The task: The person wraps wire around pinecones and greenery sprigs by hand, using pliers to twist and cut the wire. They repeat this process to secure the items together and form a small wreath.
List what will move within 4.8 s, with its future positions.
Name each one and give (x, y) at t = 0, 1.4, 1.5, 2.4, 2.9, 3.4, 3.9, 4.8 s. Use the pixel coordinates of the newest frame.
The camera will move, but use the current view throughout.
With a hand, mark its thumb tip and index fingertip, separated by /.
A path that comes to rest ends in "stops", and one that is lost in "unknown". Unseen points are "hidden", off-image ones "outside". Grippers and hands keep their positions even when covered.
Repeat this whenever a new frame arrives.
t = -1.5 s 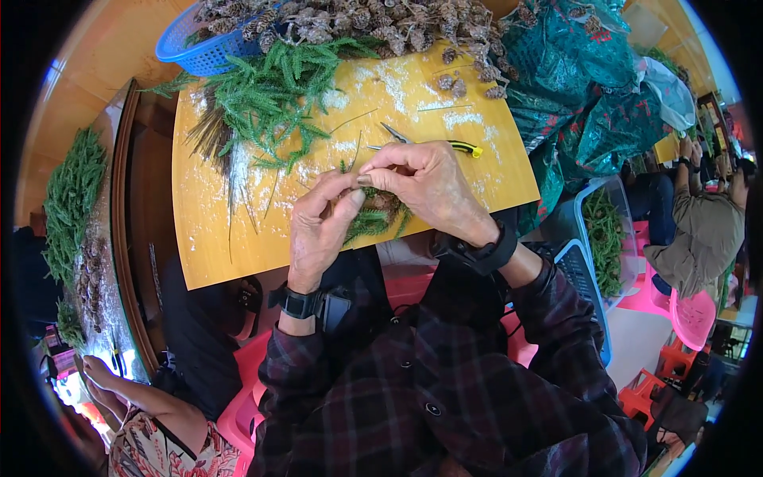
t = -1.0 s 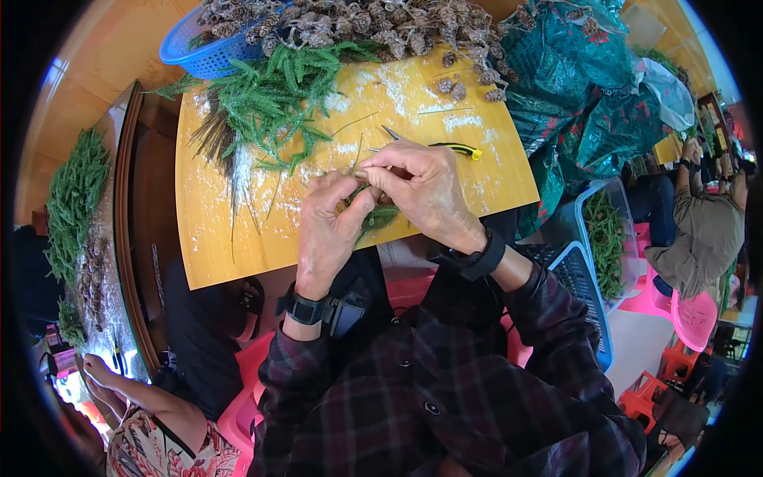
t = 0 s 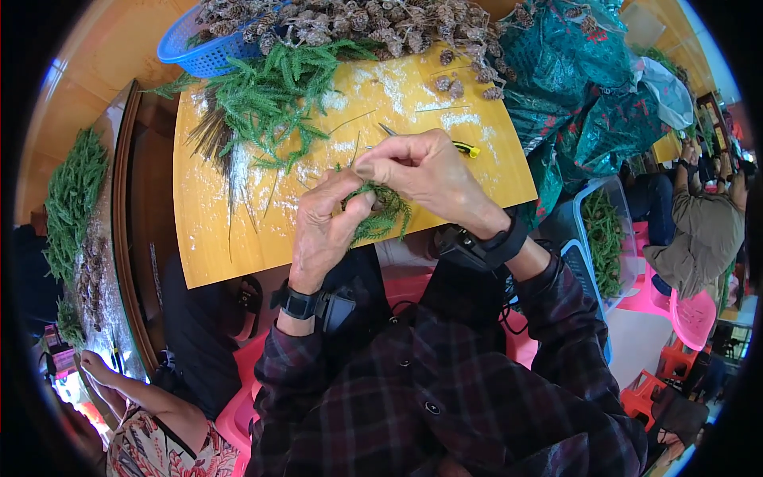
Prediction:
small green wreath with pinecone: (377, 211) (381, 233) (379, 229) (381, 230) (372, 222) (371, 224) (382, 221) (378, 233)
left hand: (368, 200)/(370, 191) (371, 226)/(379, 217) (364, 218)/(375, 209) (366, 214)/(374, 206) (358, 186)/(361, 171) (356, 181)/(361, 167) (366, 196)/(368, 186) (367, 203)/(369, 204)
right hand: (367, 171)/(361, 168) (368, 195)/(359, 190) (369, 193)/(360, 188) (370, 188)/(395, 183) (370, 166)/(389, 171) (365, 166)/(385, 174) (361, 163)/(378, 174) (365, 192)/(369, 195)

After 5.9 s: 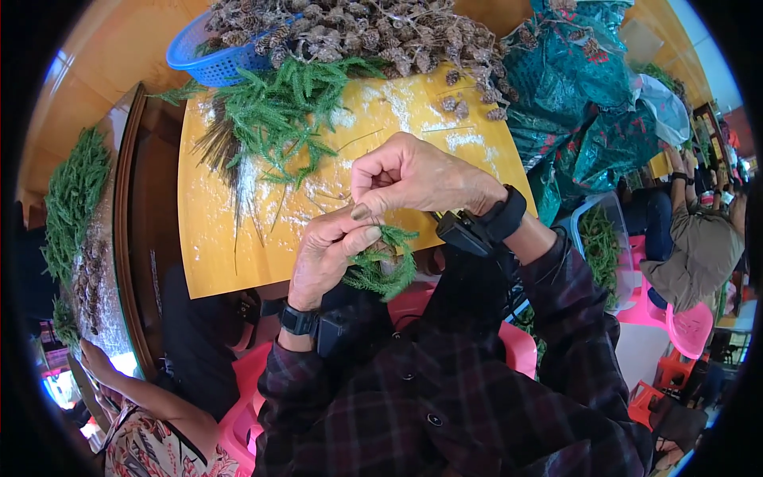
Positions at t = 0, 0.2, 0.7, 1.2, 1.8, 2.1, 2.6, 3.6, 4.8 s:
small green wreath with pinecone: (381, 260) (390, 266) (386, 266) (386, 247) (389, 247) (389, 250) (396, 251) (378, 258) (401, 253)
left hand: (375, 233)/(376, 229) (385, 241)/(385, 234) (379, 238)/(379, 231) (370, 228)/(370, 221) (375, 222)/(375, 215) (373, 220)/(379, 212) (382, 220)/(385, 217) (370, 224)/(378, 217) (386, 234)/(390, 225)
right hand: (360, 211)/(370, 209) (362, 209)/(372, 209) (366, 217)/(369, 213) (374, 208)/(370, 206) (375, 208)/(390, 204) (380, 208)/(397, 203) (381, 204)/(399, 199) (390, 215)/(394, 203) (384, 208)/(402, 207)

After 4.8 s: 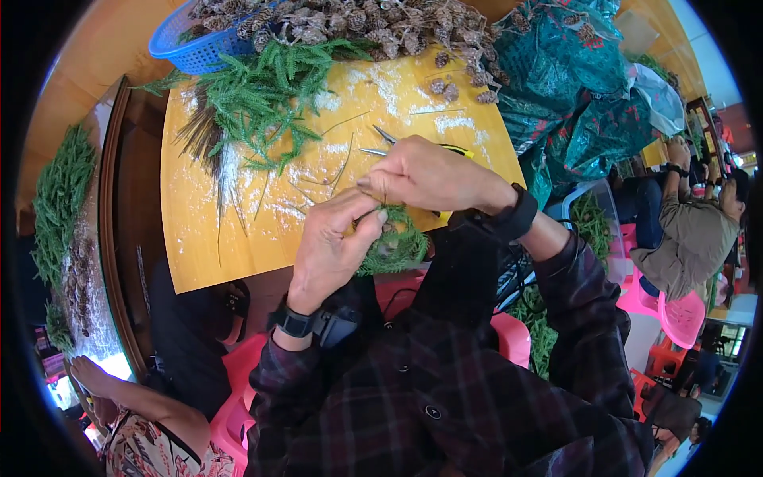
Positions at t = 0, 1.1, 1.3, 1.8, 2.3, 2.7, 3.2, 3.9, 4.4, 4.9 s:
small green wreath with pinecone: (391, 242) (354, 220) (364, 222) (364, 220) (363, 219) (362, 220) (368, 221) (371, 218) (369, 230) (369, 231)
yellow and black pliers: (423, 154) (414, 161) (424, 165) (433, 164) (418, 182) (411, 184) (413, 185) (426, 200) (422, 205) (425, 210)
left hand: (376, 223)/(380, 213) (330, 191)/(340, 190) (338, 194)/(346, 192) (342, 193)/(348, 194) (338, 193)/(347, 188) (337, 194)/(344, 187) (345, 195)/(352, 193) (357, 199)/(355, 182) (361, 206)/(359, 193) (359, 208)/(360, 196)
right hand: (374, 196)/(393, 194) (409, 192)/(411, 144) (430, 205)/(425, 137) (437, 190)/(433, 144) (423, 196)/(429, 170) (416, 198)/(419, 170) (419, 200)/(418, 171) (435, 226)/(434, 211) (433, 230)/(427, 213) (434, 232)/(439, 217)

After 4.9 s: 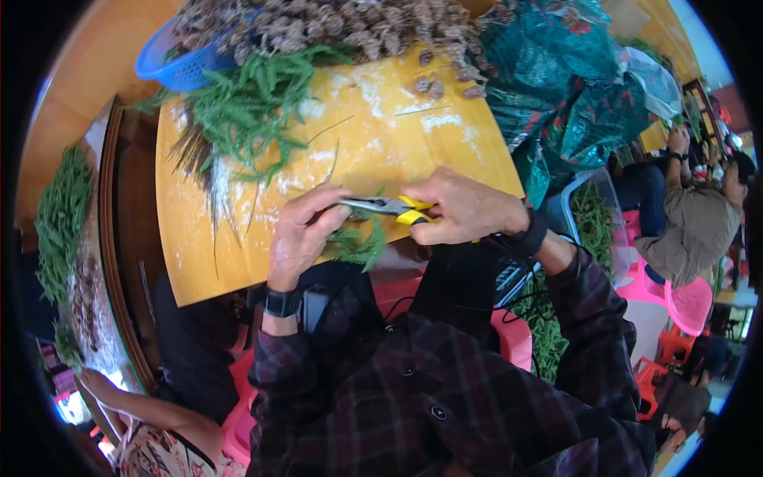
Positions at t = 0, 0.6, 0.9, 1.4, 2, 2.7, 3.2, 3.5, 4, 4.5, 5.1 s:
small green wreath with pinecone: (356, 235) (352, 219) (353, 223) (385, 270) (620, 280) hidden hidden hidden hidden hidden hidden
yellow and black pliers: (410, 210) (390, 169) stops
left hand: (345, 212)/(345, 200) (318, 202)/(326, 185) (319, 205)/(322, 184) (358, 229)/(367, 211) (614, 268)/(615, 257) (425, 209)/(441, 204) (316, 193)/(332, 186) (323, 193)/(336, 188) (328, 196)/(342, 190) (323, 191)/(336, 188) (291, 198)/(289, 186)
right hand: (421, 232)/(426, 216) (388, 172)/(400, 156) (383, 171)/(388, 154) (477, 161)/(440, 167) (531, 205)/(517, 194) (461, 167)/(442, 160) (354, 89)/(344, 84) (331, 89)/(321, 83) (315, 115)/(306, 111) (388, 94)/(377, 93) (380, 121)/(375, 127)

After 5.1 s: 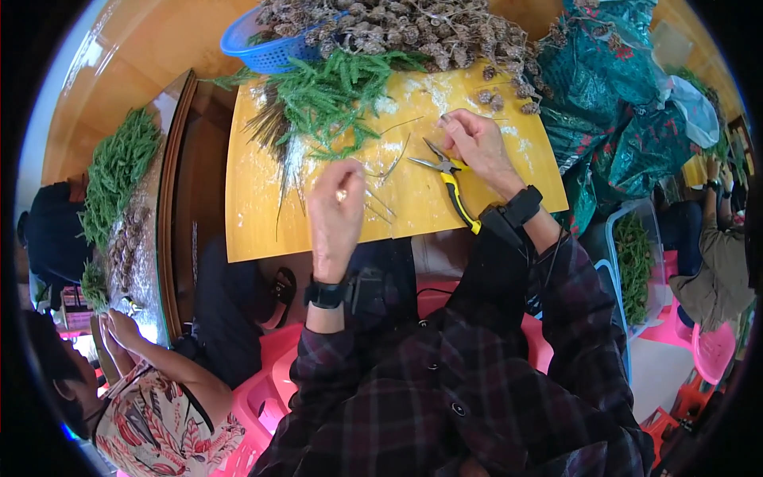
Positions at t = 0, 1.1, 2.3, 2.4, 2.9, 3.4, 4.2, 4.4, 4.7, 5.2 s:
small frosted pinecone: (484, 97) (484, 97) (484, 97) (484, 97) (484, 97) (484, 97) (458, 112) (448, 115) (441, 140) (426, 168)
thin wire piece: hidden hidden (447, 127) (448, 135) (485, 121) (505, 125) (497, 128) (488, 133) (452, 151) (435, 177)
left hand: (359, 177)/(358, 167) (303, 165)/(292, 159) (432, 164)/(444, 170) (430, 163)/(441, 166) (392, 128)/(395, 125) (477, 97)/(488, 81) (451, 116)/(457, 101) (443, 121)/(443, 111) (439, 150)/(438, 130) (420, 172)/(424, 154)
right hand: (445, 123)/(440, 128) (450, 123)/(450, 132) (438, 144)/(424, 150) (444, 142)/(430, 148) (481, 130)/(465, 127) (500, 142)/(486, 128) (497, 142)/(482, 132) (490, 145)/(472, 137) (459, 162)/(442, 162) (443, 186)/(435, 182)

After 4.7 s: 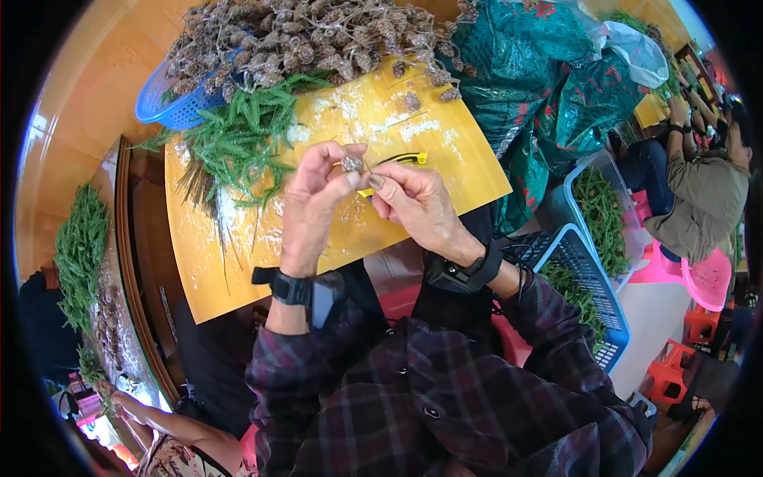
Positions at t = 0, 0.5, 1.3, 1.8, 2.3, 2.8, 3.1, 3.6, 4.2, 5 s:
small frosted pinecone: (352, 163) (344, 196) (348, 201) (351, 190) (353, 189) (362, 189) (364, 195) (371, 209) stops
thin wire piece: (367, 171) (358, 200) (360, 200) (363, 199) (364, 198) (367, 199) (368, 201) (370, 196) (377, 192) (377, 195)
left hand: (353, 173)/(348, 152) (339, 200)/(339, 181) (338, 202)/(348, 195) (341, 195)/(346, 181) (342, 193)/(348, 181) (352, 193)/(353, 184) (357, 195)/(355, 184) (355, 207)/(362, 195) (367, 204)/(384, 192) (362, 204)/(382, 193)
right hand: (376, 181)/(360, 184) (367, 208)/(360, 205) (370, 209)/(363, 214) (369, 207)/(358, 220) (369, 206)/(358, 219) (368, 204)/(361, 224) (375, 200)/(368, 227) (374, 209)/(365, 184) (383, 186)/(380, 189) (386, 189)/(381, 193)

